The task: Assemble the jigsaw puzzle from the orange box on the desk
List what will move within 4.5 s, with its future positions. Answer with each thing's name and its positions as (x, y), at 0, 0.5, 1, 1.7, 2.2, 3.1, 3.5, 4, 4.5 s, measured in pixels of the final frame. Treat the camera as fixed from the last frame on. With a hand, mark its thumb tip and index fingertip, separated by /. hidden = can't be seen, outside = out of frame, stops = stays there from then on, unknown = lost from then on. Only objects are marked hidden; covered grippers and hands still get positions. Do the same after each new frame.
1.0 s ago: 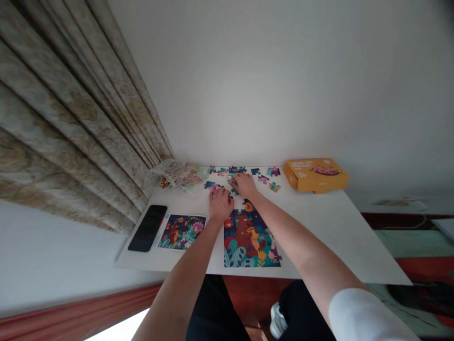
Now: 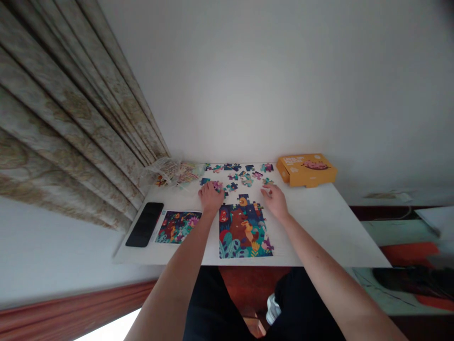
blue puzzle piece: (205, 181) (205, 181) (207, 181) (254, 199) (260, 203) (254, 195) stops
left hand: (219, 190)/(214, 183) (208, 186)/(210, 177) (212, 178)/(208, 177) (253, 198)/(256, 197) (255, 197)/(259, 193) (252, 213)/(252, 203) stops
right hand: (261, 188)/(262, 188) (267, 195)/(265, 197) (266, 197)/(265, 198) (267, 197)/(261, 196) (264, 200)/(260, 199) (257, 193)/(255, 194) (256, 195)/(256, 197) (256, 199)/(253, 195) (259, 215)/(253, 206)

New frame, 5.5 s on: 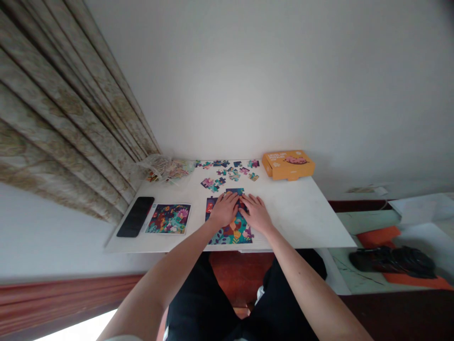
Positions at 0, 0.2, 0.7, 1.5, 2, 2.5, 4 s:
blue and yellow puzzle piece: (245, 163) (245, 163) (245, 163) (241, 160) (258, 195) (260, 194) (250, 193)
right hand: (241, 208)/(237, 198) (241, 208)/(238, 199) (229, 173)/(230, 167) (235, 160)/(237, 158) (259, 193)/(261, 191) (260, 193)/(263, 190) (248, 193)/(244, 190)

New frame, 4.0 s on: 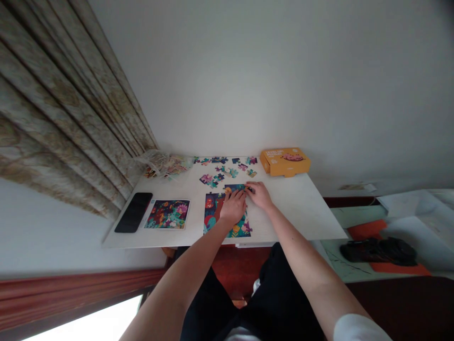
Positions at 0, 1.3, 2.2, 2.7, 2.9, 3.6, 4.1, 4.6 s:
dark blue striped puzzle piece: (223, 160) (223, 160) (222, 160) (245, 193) (248, 197) (255, 186) (258, 192) (259, 184)
right hand: (246, 189)/(242, 186) (253, 190)/(252, 187) (252, 190)/(252, 186) (257, 189)/(254, 189) (251, 195)/(250, 192) (258, 184)/(259, 181) (258, 194)/(255, 185) (258, 185)/(259, 178)

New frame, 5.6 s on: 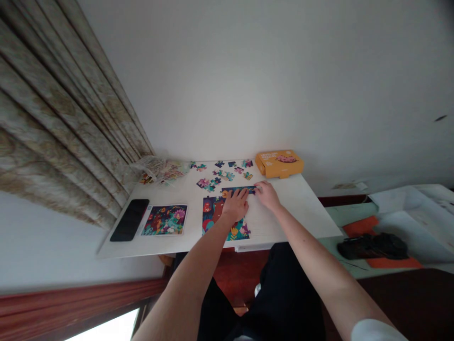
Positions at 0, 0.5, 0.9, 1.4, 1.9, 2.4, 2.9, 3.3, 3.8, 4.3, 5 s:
pink flower puzzle piece: (204, 183) (204, 183) (204, 183) (204, 183) (204, 183) (204, 183) (203, 181) (232, 196) (249, 204) (249, 203) (248, 200)
left hand: (247, 202)/(250, 192) (246, 202)/(252, 193) (245, 202)/(251, 194) (234, 207)/(235, 196) (227, 217)/(227, 206) (213, 201)/(214, 193) (202, 184)/(201, 179) (229, 192)/(234, 186) (243, 202)/(248, 193) (241, 206)/(241, 198) (240, 206)/(241, 199)
right hand: (255, 189)/(252, 186) (257, 198)/(253, 193) (254, 200)/(251, 193) (253, 187)/(251, 185) (245, 164)/(248, 162) (241, 170)/(241, 168) (258, 201)/(257, 201) (253, 202)/(253, 200) (252, 206)/(250, 208) (249, 205)/(247, 200) (247, 204)/(244, 201)

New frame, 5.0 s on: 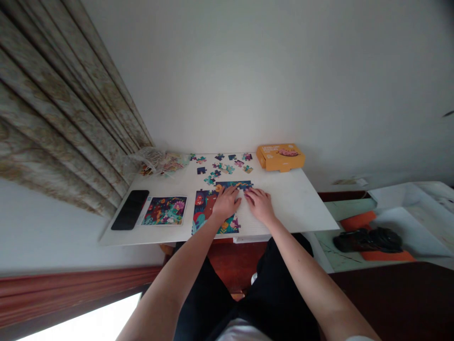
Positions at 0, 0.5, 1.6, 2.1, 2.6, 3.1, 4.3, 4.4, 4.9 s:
pink and navy puzzle piece: (239, 163) (239, 163) (239, 163) (240, 159) (263, 189) (258, 191) stops
left hand: (239, 199)/(240, 192) (248, 198)/(252, 191) (224, 207)/(226, 197) (224, 207)/(225, 197) (239, 206)/(243, 198) (254, 205)/(254, 195) stops
right hand: (246, 197)/(243, 194) (262, 193)/(256, 189) (240, 162)/(241, 158) (238, 163)/(238, 160) (260, 187)/(261, 186) (257, 189)/(257, 189) (258, 189)/(256, 189) (258, 189)/(256, 189) (256, 192)/(251, 190)

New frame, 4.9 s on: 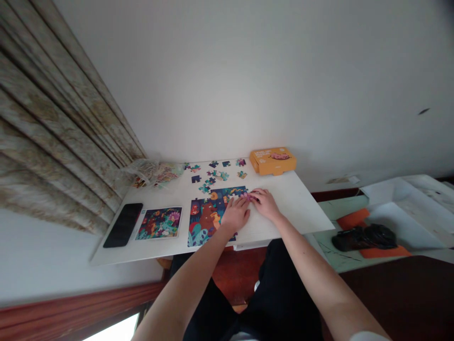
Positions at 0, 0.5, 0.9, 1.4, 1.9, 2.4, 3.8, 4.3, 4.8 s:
purple and magenta puzzle piece: (242, 162) (242, 162) (242, 163) (242, 164) (261, 204) (258, 212) (254, 205) stops
left hand: (248, 210)/(251, 202) (225, 204)/(223, 194) (223, 205)/(222, 196) (223, 206)/(222, 197) (223, 205)/(223, 197) (240, 211)/(243, 204) (244, 209)/(248, 202) (243, 208)/(247, 201) (198, 172)/(197, 167)
right hand: (251, 198)/(246, 195) (251, 186)/(250, 184) (237, 163)/(241, 159) (243, 166)/(243, 161) (256, 202)/(256, 202) (258, 213)/(255, 212) (252, 211)/(247, 200) (251, 209)/(248, 202) (260, 200)/(256, 197)

